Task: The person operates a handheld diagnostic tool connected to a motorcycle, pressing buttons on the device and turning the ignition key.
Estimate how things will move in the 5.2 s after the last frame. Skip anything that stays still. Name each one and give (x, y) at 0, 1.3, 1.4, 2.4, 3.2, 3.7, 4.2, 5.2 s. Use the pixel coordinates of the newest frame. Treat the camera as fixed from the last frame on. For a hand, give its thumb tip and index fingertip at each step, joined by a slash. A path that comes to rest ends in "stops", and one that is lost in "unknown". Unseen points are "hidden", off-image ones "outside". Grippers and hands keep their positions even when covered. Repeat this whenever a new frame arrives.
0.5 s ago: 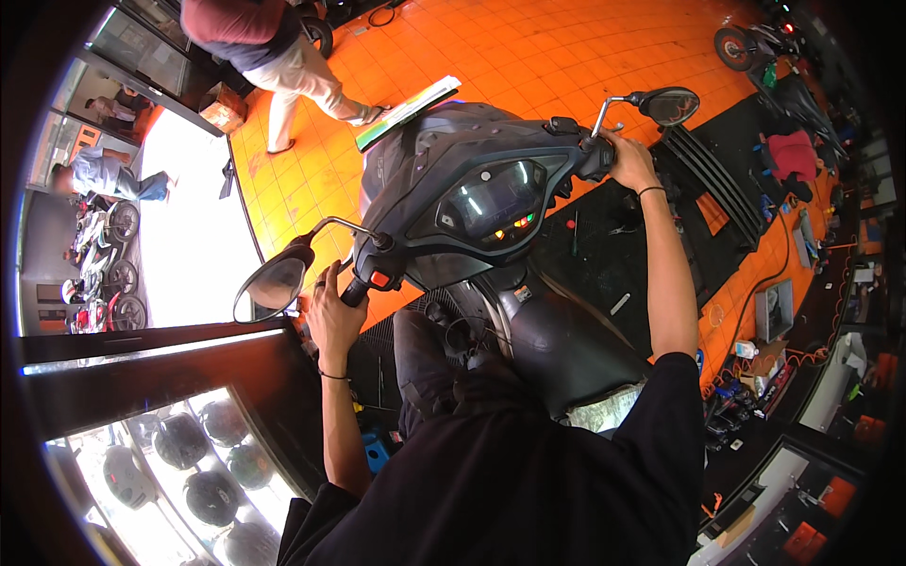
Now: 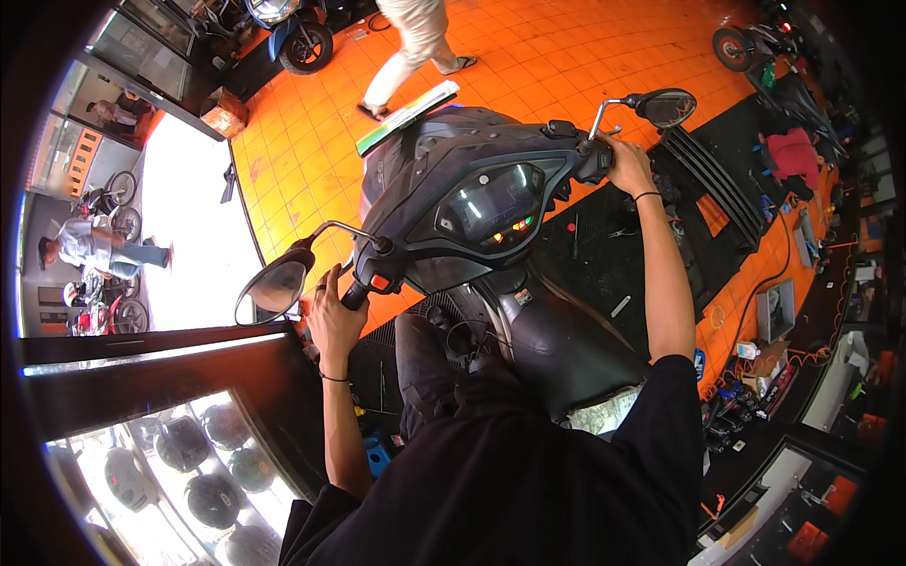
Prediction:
black motor scooter: (484, 255) (484, 257) (483, 257) (483, 256) (484, 257) (485, 256) (485, 259) (498, 271)
left hand: (360, 295)/(336, 267) (361, 295)/(337, 264) (361, 295)/(337, 264) (359, 293)/(336, 264) (359, 293)/(337, 264) (361, 297)/(335, 265) (361, 296)/(334, 265) (378, 315)/(361, 319)
right hand: (602, 160)/(591, 131) (600, 161)/(592, 131) (600, 161)/(592, 131) (604, 163)/(593, 133) (603, 162)/(594, 133) (607, 163)/(595, 136) (611, 176)/(633, 135) (596, 391)/(636, 416)

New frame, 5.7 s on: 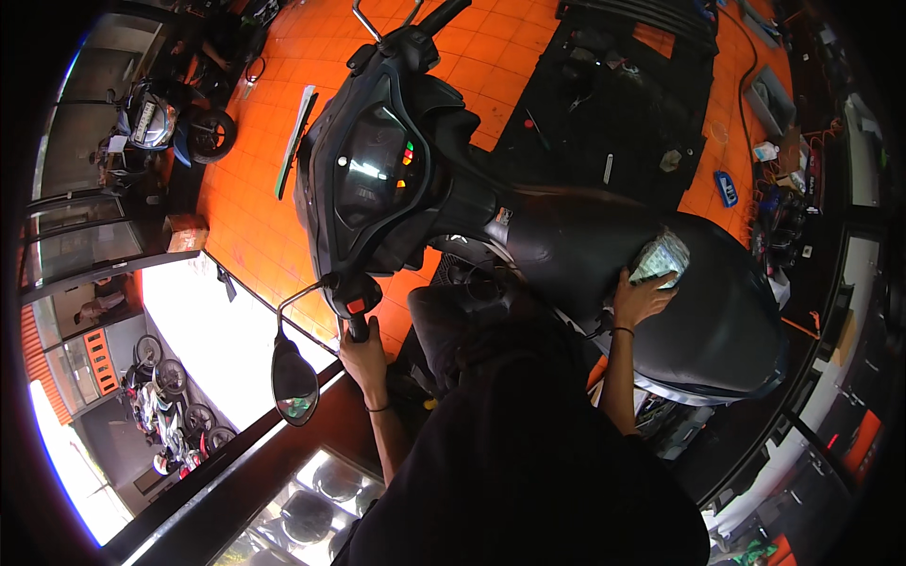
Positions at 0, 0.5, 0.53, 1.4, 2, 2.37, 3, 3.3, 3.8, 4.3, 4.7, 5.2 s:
left hand: (373, 317)/(366, 329) (372, 319)/(367, 332) (372, 319)/(367, 332) (379, 313)/(360, 317) (388, 303)/(357, 308) (386, 306)/(359, 307) (363, 310)/(348, 308) stops

